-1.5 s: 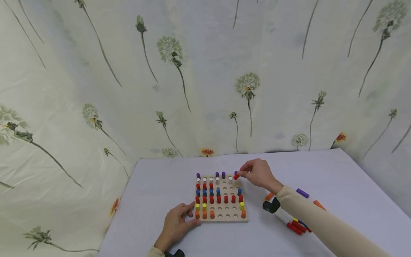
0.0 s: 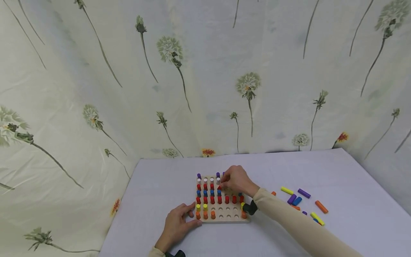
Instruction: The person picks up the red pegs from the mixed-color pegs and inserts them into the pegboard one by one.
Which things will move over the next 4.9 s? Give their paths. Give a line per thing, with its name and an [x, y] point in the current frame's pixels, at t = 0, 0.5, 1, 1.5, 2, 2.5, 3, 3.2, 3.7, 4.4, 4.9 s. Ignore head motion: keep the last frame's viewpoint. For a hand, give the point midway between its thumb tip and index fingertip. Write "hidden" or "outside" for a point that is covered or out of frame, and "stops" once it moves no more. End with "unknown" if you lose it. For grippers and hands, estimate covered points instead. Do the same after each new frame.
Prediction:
red peg: [296, 230] [296, 230] [296, 230] [296, 230] [296, 230] [294, 230] [291, 228] [291, 228] [287, 214] [273, 195] [257, 185]
right hand: [227, 183] [224, 185] [226, 183] [264, 186] [300, 211] [302, 227] [296, 227] [295, 227] [289, 211] [277, 192] [266, 183]

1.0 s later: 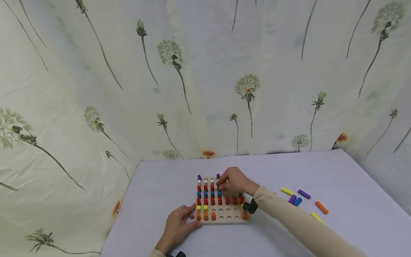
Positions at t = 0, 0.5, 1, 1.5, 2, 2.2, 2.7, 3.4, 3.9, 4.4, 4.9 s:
red peg: [296, 230] [296, 230] [296, 230] [294, 230] [291, 228] [291, 229] [287, 214] [273, 196] [257, 186] [241, 181] [230, 183]
right hand: [226, 184] [264, 187] [300, 211] [302, 228] [296, 228] [295, 227] [289, 212] [277, 193] [266, 183] [250, 178] [238, 180]

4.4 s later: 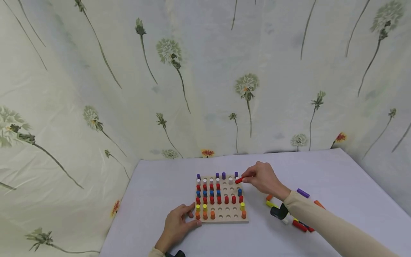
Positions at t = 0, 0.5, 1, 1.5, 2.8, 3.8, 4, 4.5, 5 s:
red peg: [240, 180] [229, 182] [228, 185] stops
right hand: [249, 177] [237, 179] [236, 181] [234, 182] [233, 182] [297, 208] [300, 214] [299, 220] [297, 221]

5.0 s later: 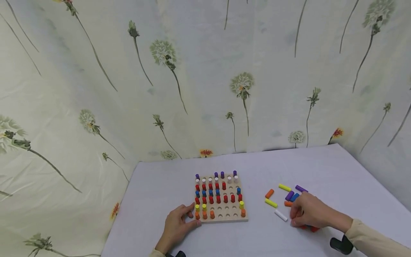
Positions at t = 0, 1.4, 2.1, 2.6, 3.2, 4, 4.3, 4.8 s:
red peg: [301, 226] [264, 181] [240, 180] [234, 181] [231, 185] stops
right hand: [295, 217] [273, 178] [249, 175] [242, 177] [238, 181] stops

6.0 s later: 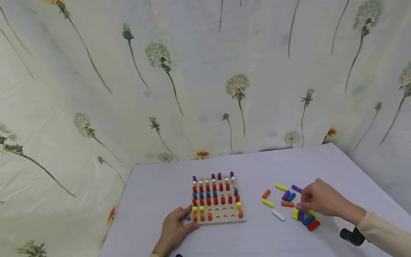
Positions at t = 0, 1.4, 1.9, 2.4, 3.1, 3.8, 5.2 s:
red peg: [313, 226] [316, 230] [315, 231] [313, 223] [273, 195] [239, 181] [234, 186]
right hand: [305, 204] [321, 226] [323, 225] [316, 215] [281, 189] [248, 176] [239, 183]

